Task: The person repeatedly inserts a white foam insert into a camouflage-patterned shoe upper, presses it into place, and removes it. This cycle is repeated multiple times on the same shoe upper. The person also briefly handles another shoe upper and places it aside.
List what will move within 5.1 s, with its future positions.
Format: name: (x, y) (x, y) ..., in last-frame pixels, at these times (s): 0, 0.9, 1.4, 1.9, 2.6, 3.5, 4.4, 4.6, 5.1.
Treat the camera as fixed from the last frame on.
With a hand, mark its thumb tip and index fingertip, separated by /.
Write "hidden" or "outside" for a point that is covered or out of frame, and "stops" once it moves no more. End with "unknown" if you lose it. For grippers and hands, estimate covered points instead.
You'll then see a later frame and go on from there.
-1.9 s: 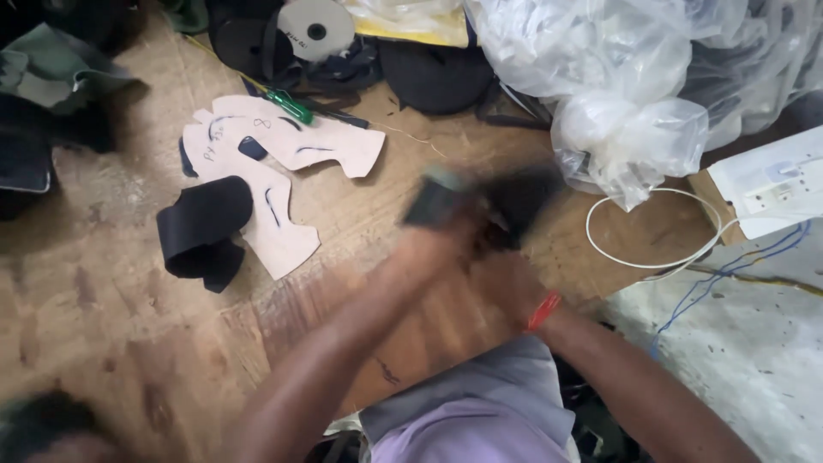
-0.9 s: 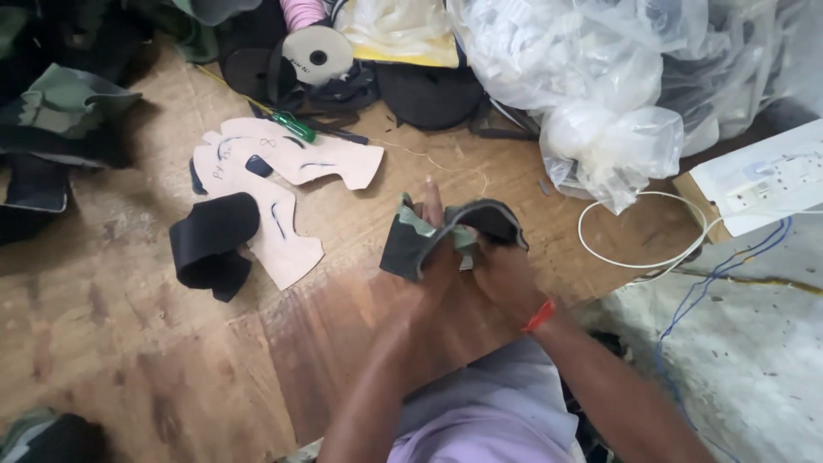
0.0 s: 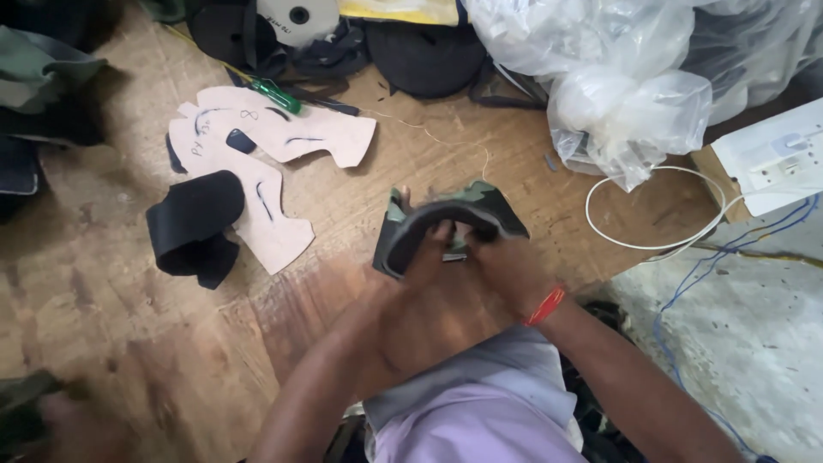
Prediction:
black and green camouflage shoe upper: (447, 221) (461, 207) (471, 210) (471, 200) (472, 195) (417, 216) (412, 218) (428, 211) (415, 209)
left hand: (446, 223)/(444, 214) (459, 219)/(463, 215) (458, 246)/(460, 233) (454, 256)/(458, 234) (469, 234)/(472, 223) (426, 204)/(415, 173) (413, 219)/(407, 189) (419, 223)/(415, 192) (419, 228)/(418, 200)
right hand: (475, 245)/(467, 233) (488, 234)/(465, 204) (491, 245)/(476, 217) (479, 234)/(469, 203) (455, 228)/(450, 205) (454, 215)/(451, 198) (459, 235)/(455, 218) (467, 236)/(466, 228) (448, 276)/(451, 230)

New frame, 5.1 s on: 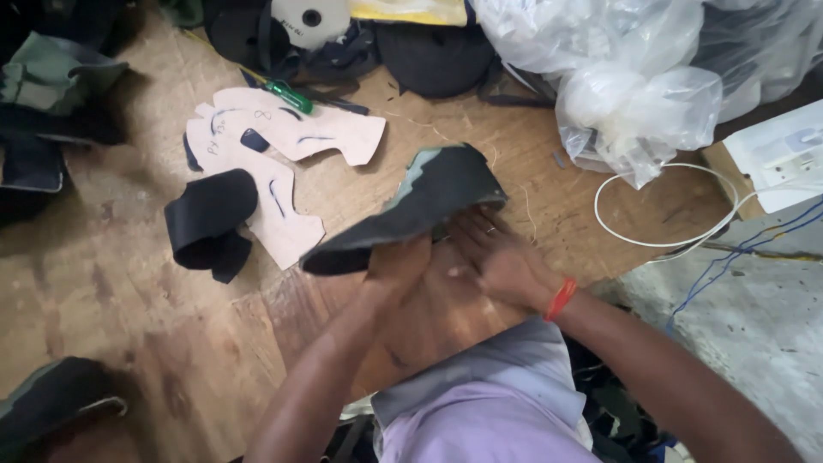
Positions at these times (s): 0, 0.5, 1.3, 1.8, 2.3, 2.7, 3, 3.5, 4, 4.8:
black and green camouflage shoe upper: (418, 208) (416, 206) (433, 211) (429, 200) (419, 203) (433, 189) (487, 188) (492, 208) (498, 209) (502, 216)
left hand: (422, 227)/(421, 199) (418, 228)/(424, 201) (429, 250)/(427, 230) (442, 266)/(446, 246) (468, 265)/(464, 246) (462, 219)/(437, 183) (447, 237)/(443, 216) (453, 227)/(443, 196) (441, 231)/(447, 201) (449, 255)/(454, 234)
right hand: (451, 274)/(454, 228) (432, 280)/(429, 226) (454, 231)/(446, 216) (439, 212)/(427, 202) (470, 215)/(466, 191) (487, 226)/(476, 216) (465, 240)/(445, 222) (478, 211)/(460, 194) (464, 207)/(458, 190) (477, 227)/(470, 207)

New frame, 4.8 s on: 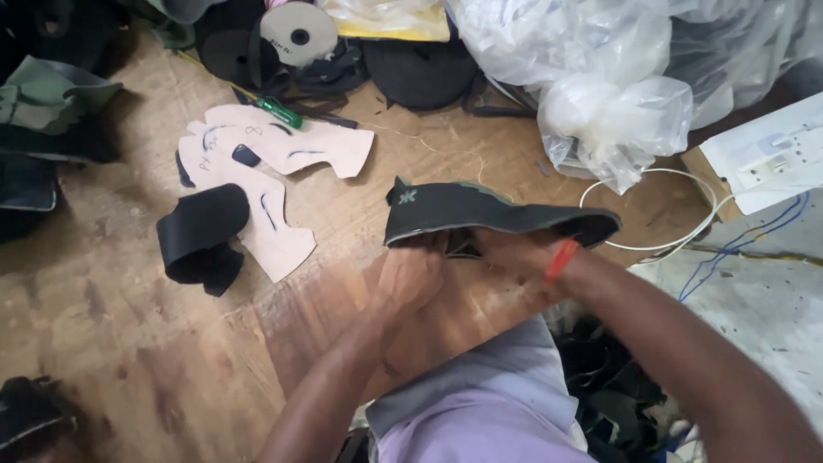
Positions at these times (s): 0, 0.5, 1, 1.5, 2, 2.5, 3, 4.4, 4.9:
black and green camouflage shoe upper with white insert: (180, 8) (180, 8) (180, 8) (180, 8) (180, 8) (180, 8) outside (387, 327) (453, 226)
left hand: (439, 255)/(443, 235) (465, 273)/(453, 235) (478, 303)/(475, 247) (493, 304)/(469, 275) (431, 244)/(447, 211) (474, 166)/(482, 148) outside (403, 293)/(400, 246) (452, 230)/(444, 198)
right hand: (464, 226)/(458, 207) (482, 300)/(461, 263) (480, 215)/(469, 206) (457, 242)/(441, 235) (442, 282)/(429, 256) (421, 312)/(409, 288) (421, 293)/(414, 285) (488, 292)/(489, 236) (456, 274)/(433, 245)

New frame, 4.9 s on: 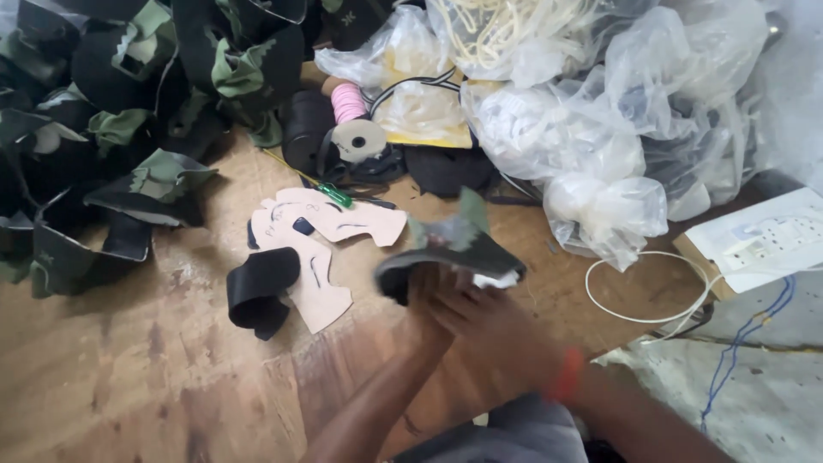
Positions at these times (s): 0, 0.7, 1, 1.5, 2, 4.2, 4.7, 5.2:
black and green camouflage shoe upper with white insert: (450, 257) (462, 268) (451, 270) (454, 274) (466, 272) (470, 242) (488, 273) (497, 270)
left hand: (461, 294)/(453, 265) (448, 306)/(454, 289) (437, 313)/(447, 291) (440, 314)/(453, 291) (454, 299)/(454, 294) unknown
right hand: (462, 329)/(442, 301) (462, 286)/(461, 280) (468, 317)/(468, 315) (477, 304)/(474, 292) (478, 308)/(478, 298) (462, 280)/(462, 279) (469, 278)/(460, 282) (475, 287)/(460, 291)

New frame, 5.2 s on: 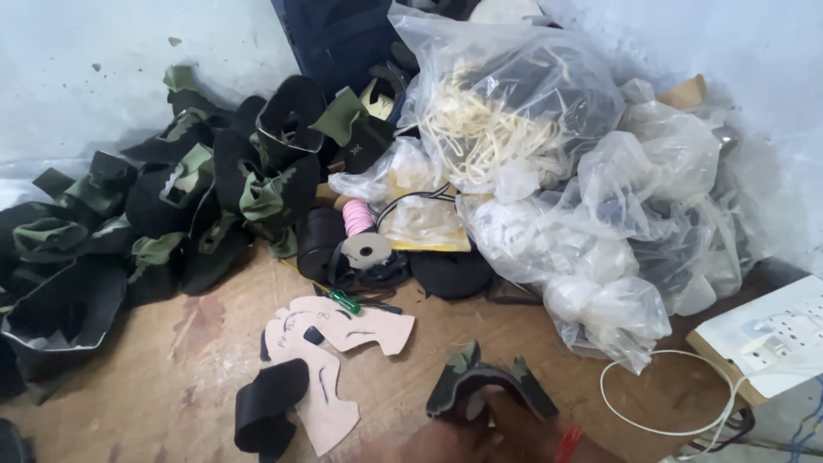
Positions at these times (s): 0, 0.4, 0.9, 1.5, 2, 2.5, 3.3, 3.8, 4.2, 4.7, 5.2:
black and green camouflage shoe upper with white insert: (489, 383) (501, 387) (460, 349) (458, 380) (478, 379) (480, 366) (469, 389) (462, 373) (474, 374) (473, 393) (479, 381)
left hand: (498, 430)/(489, 394) (461, 421)/(457, 401) (450, 391)/(452, 386) (454, 407)/(449, 382) (459, 389)/(453, 374) (478, 385)/(473, 376) (455, 421)/(458, 402) (459, 403)/(463, 385) (463, 402)/(471, 379) (457, 420)/(472, 388) (465, 454)/(463, 455)
right hand: (484, 388)/(469, 393) (487, 392)/(475, 397) (498, 412)/(479, 395) (490, 417)/(486, 413) (493, 406)/(491, 392) (495, 406)/(488, 383) (498, 414)/(492, 401) (484, 407)/(472, 384) (486, 400)/(478, 375) (493, 425)/(476, 381) (498, 398)/(484, 384)

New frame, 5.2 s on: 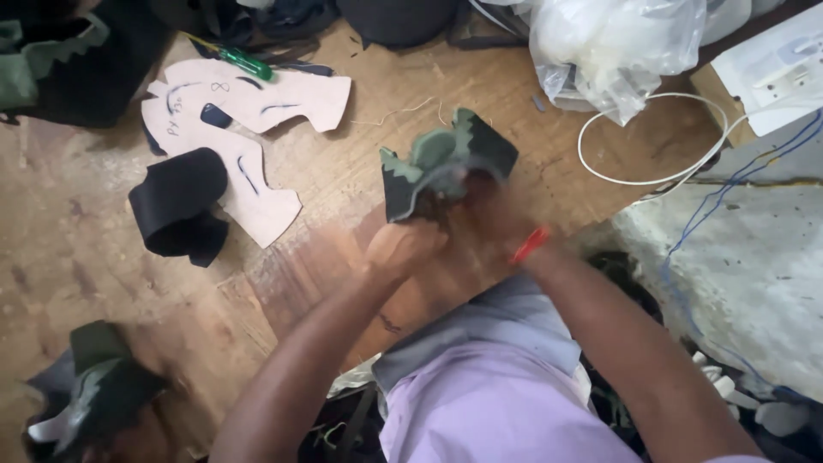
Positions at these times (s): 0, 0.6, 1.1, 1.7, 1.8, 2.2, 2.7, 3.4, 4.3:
black and green camouflage shoe upper with white insert: (446, 163) (451, 147) (375, 171) (405, 154) (409, 152) (440, 141) (453, 131) (416, 132) (449, 157)
left hand: (430, 237)/(429, 236) (435, 216)/(434, 214) (399, 172)/(401, 151) (413, 200)/(411, 189) (417, 195)/(413, 183) (449, 157)/(436, 148) (472, 128)/(449, 119) (444, 148)/(446, 119) (468, 145)/(453, 124)
right hand: (470, 182)/(453, 167) (449, 181)/(440, 159) (434, 177)/(426, 164) (418, 155)/(413, 149) (428, 154)/(420, 143) (462, 150)/(451, 135) (477, 138)/(469, 121) (477, 162)/(475, 159) (493, 164)/(483, 146)

